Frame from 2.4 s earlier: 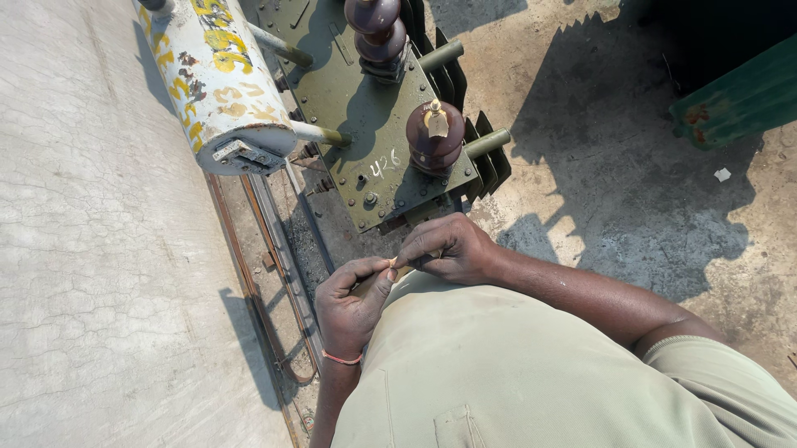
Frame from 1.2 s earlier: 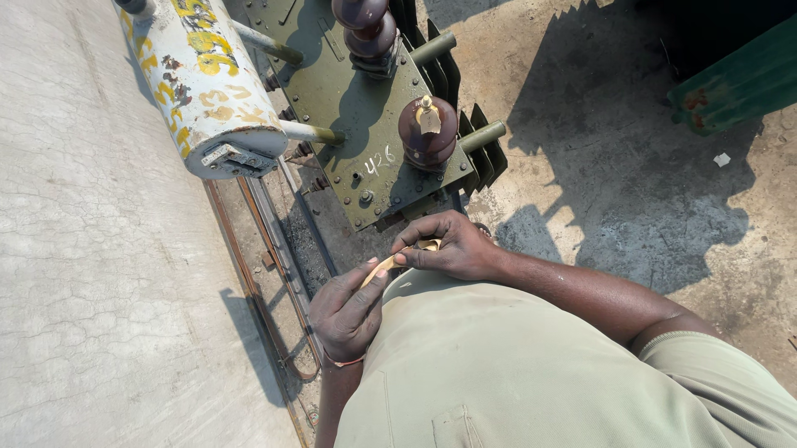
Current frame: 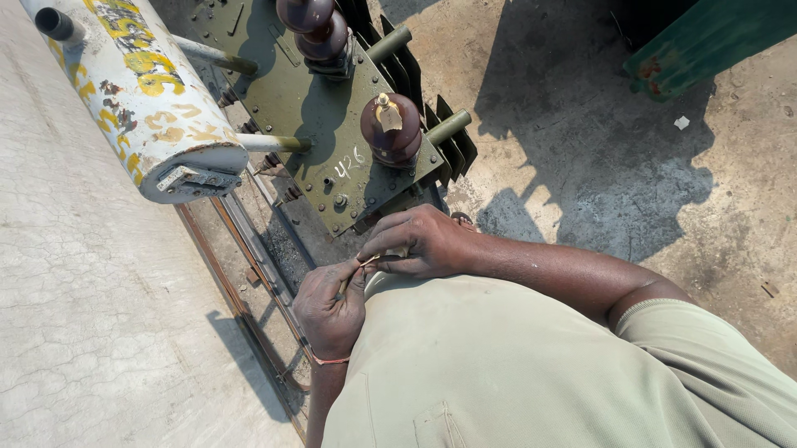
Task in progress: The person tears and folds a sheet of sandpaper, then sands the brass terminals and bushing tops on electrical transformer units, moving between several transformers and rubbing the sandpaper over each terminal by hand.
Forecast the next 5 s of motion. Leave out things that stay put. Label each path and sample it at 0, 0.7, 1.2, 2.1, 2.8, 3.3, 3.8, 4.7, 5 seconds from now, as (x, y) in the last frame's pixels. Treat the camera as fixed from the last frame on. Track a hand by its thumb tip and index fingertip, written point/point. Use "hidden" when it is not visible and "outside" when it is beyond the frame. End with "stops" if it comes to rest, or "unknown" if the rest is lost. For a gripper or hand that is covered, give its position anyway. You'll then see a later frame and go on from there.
small folded tan sandpaper strip: (365, 264) (352, 264) (351, 267) (400, 222) (429, 197) (472, 172) (523, 142) (320, 196) (273, 205)
larger tan sandpaper piece: (401, 253) (407, 252) (412, 251) (465, 228) (507, 219) (546, 184) (557, 149) (347, 160) (297, 179)
left hand: (363, 267)/(358, 261) (339, 270)/(331, 265) (332, 270)/(328, 263) (381, 226)/(370, 213) (422, 190)/(414, 183) unknown
right hand: (379, 272)/(365, 258) (386, 266)/(372, 256) (382, 273)/(362, 249) (431, 235)/(423, 222) (476, 224)/(477, 208) (522, 191)/(519, 180) (528, 162)/(527, 156) (333, 184)/(327, 168) (283, 208)/(272, 191)

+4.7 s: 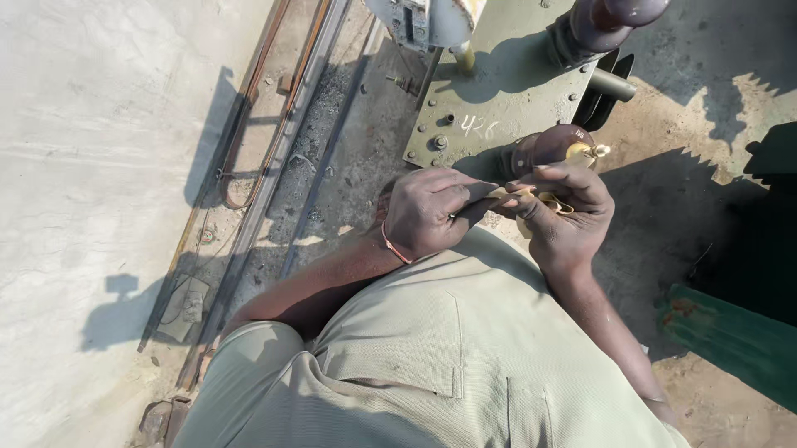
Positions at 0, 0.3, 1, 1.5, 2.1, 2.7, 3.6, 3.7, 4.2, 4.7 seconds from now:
small folded tan sandpaper strip: (498, 194) (451, 143) (411, 20) (405, 20) (394, 9) (394, 11) (395, 6) hidden hidden hidden
larger tan sandpaper piece: (554, 203) (492, 150) (556, 188) (555, 195) (552, 195) (554, 193) (551, 199) (553, 199) (547, 199) (544, 199)
left hand: (482, 206)/(494, 183) (433, 158)/(432, 140) (410, 32)/(404, 31) (404, 33)/(399, 29) (394, 26)/(389, 21) (394, 40)/(396, 24) (394, 26)/(392, 5) (390, 22)/(390, 6) (393, 22)/(393, 5) (384, 14)/(383, 11)
right hand: (518, 199)/(531, 184) (450, 152)/(461, 129) (525, 167)/(541, 145) (523, 175)/(539, 154) (521, 174)/(534, 155) (522, 171)/(535, 153) (521, 177)/(532, 160) (522, 178)/(534, 160) (516, 179)/(528, 161) (514, 179)/(526, 161)

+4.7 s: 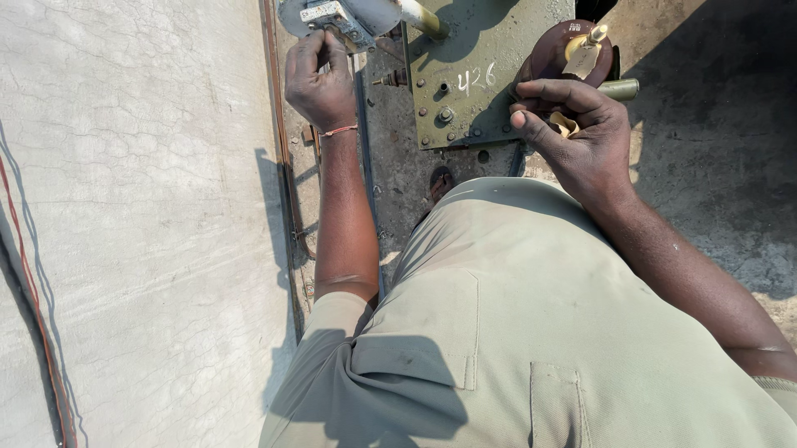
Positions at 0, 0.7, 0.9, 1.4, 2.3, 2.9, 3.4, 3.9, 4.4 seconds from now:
larger tan sandpaper piece: (564, 124) (559, 126) (559, 128) (587, 113) (677, 160) outside outside outside outside
left hand: (328, 36)/(325, 34) (341, 57)/(336, 57) (347, 50)/(342, 51) (490, 137)/(482, 102) (633, 171)/(630, 141) outside outside outside unknown
right hand: (518, 121)/(524, 94) (511, 123)/(515, 96) (514, 125)/(518, 100) (558, 95)/(544, 85) (698, 188)/(699, 170) outside outside outside outside

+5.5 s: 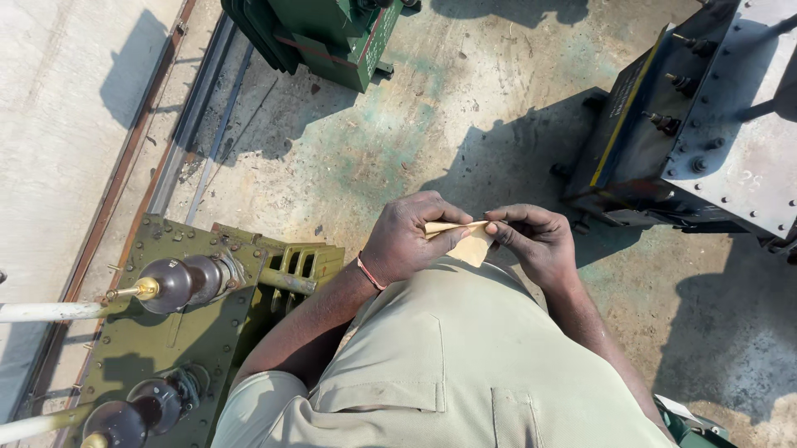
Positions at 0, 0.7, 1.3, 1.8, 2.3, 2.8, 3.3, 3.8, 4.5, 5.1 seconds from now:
larger tan sandpaper piece: (464, 239) outside outside outside outside outside outside outside outside outside
left hand: (462, 234)/(462, 224) outside outside outside outside outside outside outside outside outside
right hand: (492, 230)/(489, 218) outside outside outside outside outside outside outside outside outside

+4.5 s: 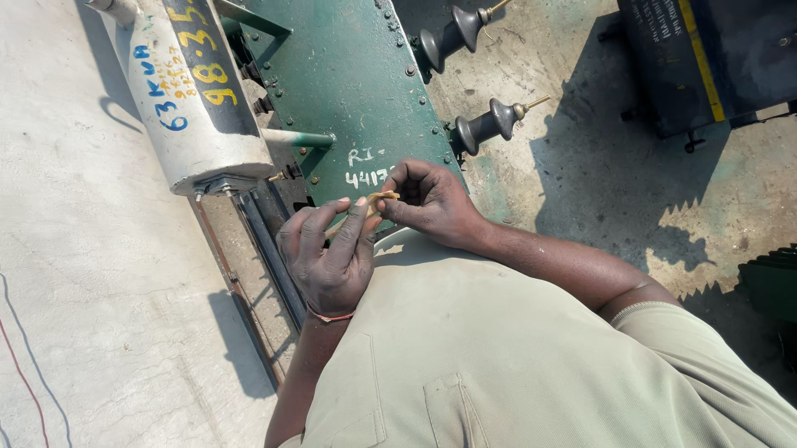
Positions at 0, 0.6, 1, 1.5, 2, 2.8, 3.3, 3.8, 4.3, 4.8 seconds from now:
larger tan sandpaper piece: (375, 203) (368, 215) (377, 209) (347, 222) (335, 232) (353, 227) (338, 224) (248, 227) (216, 194) (221, 186)
left hand: (375, 223)/(361, 202) (354, 232)/(350, 210) (356, 232)/(356, 213) (342, 220)/(334, 216) (323, 231)/(322, 216) (349, 241)/(344, 218) (329, 229)/(346, 218) (249, 234)/(247, 229) (222, 194)/(213, 195) (230, 192)/(213, 188)
right hand: (384, 209)/(388, 199) (379, 236)/(362, 211) (385, 211)/(376, 201) (363, 231)/(356, 233) (365, 250)/(350, 249) (360, 231)/(361, 222) (359, 235)/(338, 236) (340, 232)/(309, 211) (370, 214)/(352, 180) (369, 210)/(350, 174)

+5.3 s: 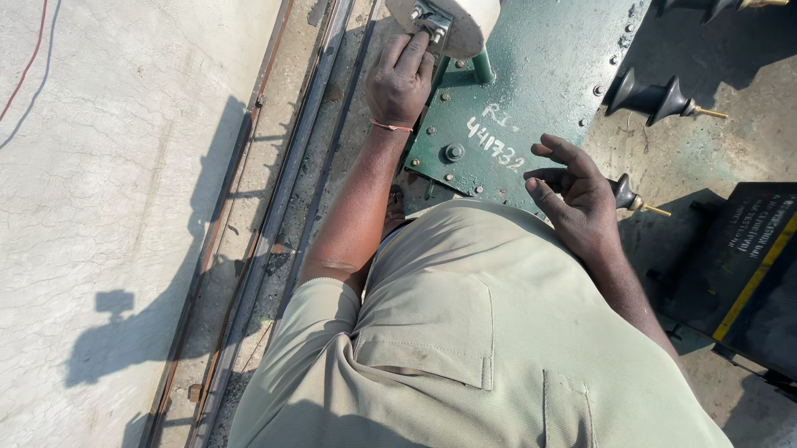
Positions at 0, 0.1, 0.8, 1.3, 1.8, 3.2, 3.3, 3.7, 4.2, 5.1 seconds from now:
left hand: (429, 40)/(428, 20) (430, 37)/(429, 17) (425, 43)/(417, 26) (419, 53)/(414, 35) (410, 43)/(406, 39) (395, 34)/(396, 35) (397, 38)/(396, 34) (402, 38)/(395, 34) (398, 49)/(400, 45) (403, 44)/(392, 44)
right hand: (530, 184)/(544, 137) (529, 183)/(543, 137) (528, 190)/(547, 140) (530, 193)/(550, 144) (528, 189)/(550, 139) (512, 194)/(529, 142) (507, 194)/(525, 142) (511, 195)/(533, 144) (516, 191)/(545, 141) (508, 194)/(535, 141)

